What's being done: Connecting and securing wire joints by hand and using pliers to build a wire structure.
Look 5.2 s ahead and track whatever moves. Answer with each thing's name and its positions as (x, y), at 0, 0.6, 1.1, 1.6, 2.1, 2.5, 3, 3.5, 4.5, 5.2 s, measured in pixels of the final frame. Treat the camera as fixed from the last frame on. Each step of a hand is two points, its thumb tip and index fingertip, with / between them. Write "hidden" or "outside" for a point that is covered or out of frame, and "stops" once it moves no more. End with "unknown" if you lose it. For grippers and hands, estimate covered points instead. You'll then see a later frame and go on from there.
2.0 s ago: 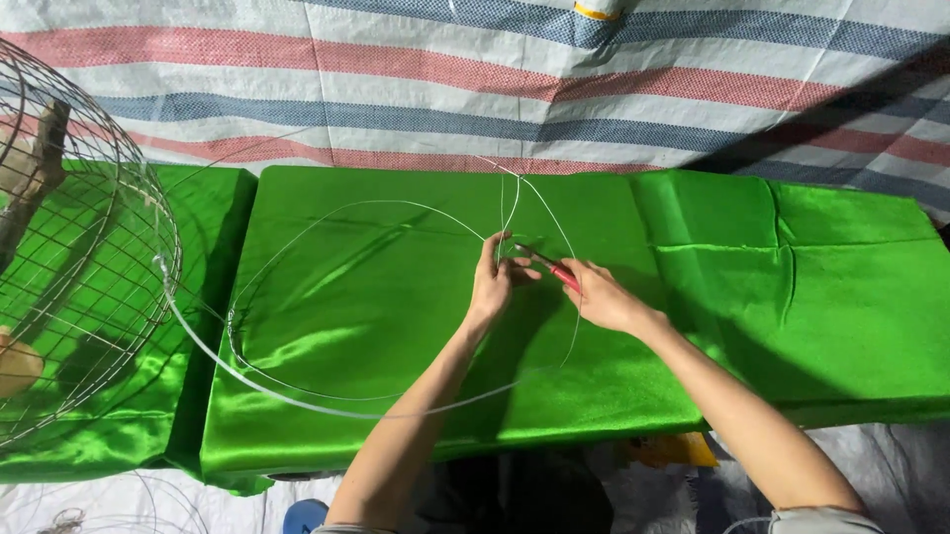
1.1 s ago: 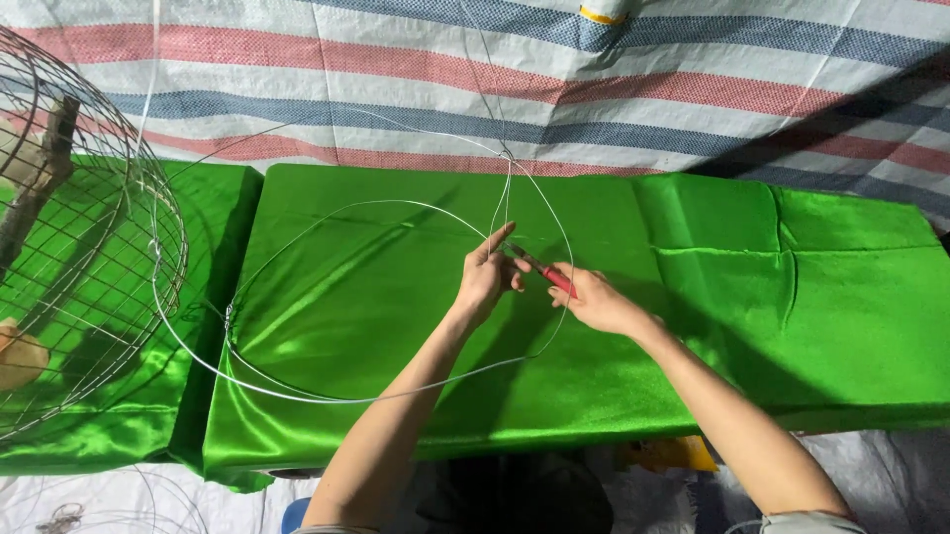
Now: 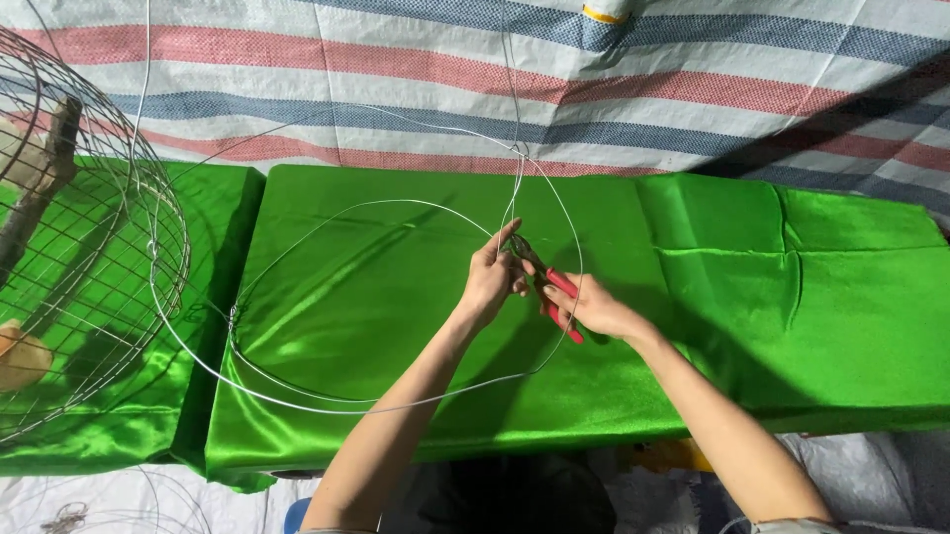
red-handled pliers: (549, 285) (554, 288) (553, 292) (562, 278) (567, 288) (563, 293) (557, 290) (557, 289) (556, 281) (597, 287)
looped silver wire frame: (386, 274) (389, 276) (391, 280) (386, 277) (402, 281) (400, 282) (392, 286) (391, 285) (381, 284) (410, 291)
left hand: (507, 253)/(515, 221) (511, 254)/(522, 224) (510, 262)/(522, 232) (507, 263)/(522, 233) (521, 274)/(515, 241) (501, 262)/(492, 234) (485, 259)/(454, 233) (488, 254)/(497, 256) (496, 253)/(493, 259) (499, 260)/(499, 264)
right hand: (547, 293)/(547, 299) (550, 280)/(548, 307) (549, 280)/(550, 317) (566, 282)/(565, 285) (564, 294)/(567, 296) (553, 298)/(558, 303) (545, 292)/(552, 301) (545, 294)/(551, 300) (543, 286)/(557, 287) (586, 297)/(596, 296)

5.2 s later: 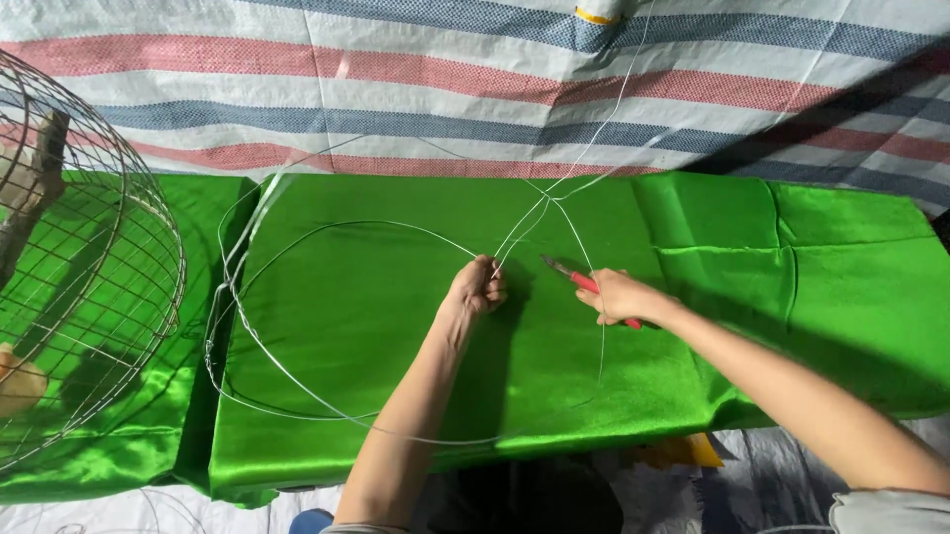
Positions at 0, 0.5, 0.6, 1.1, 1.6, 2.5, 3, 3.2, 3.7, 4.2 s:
red-handled pliers: (591, 286) (569, 294) (555, 295) (549, 296) (563, 290) (711, 275) (700, 281) (701, 281) (757, 274) (770, 300)
looped silver wire frame: (404, 297) (398, 295) (386, 293) (381, 294) (385, 290) (415, 284) stops
right hand: (581, 297)/(591, 296) (559, 300)/(565, 306) (544, 294)/(552, 305) (535, 298)/(547, 307) (554, 302)/(565, 304) (687, 281)/(718, 270) (682, 287)/(723, 275) (683, 292)/(725, 277) (743, 284)/(757, 305) (672, 232)/(671, 228)

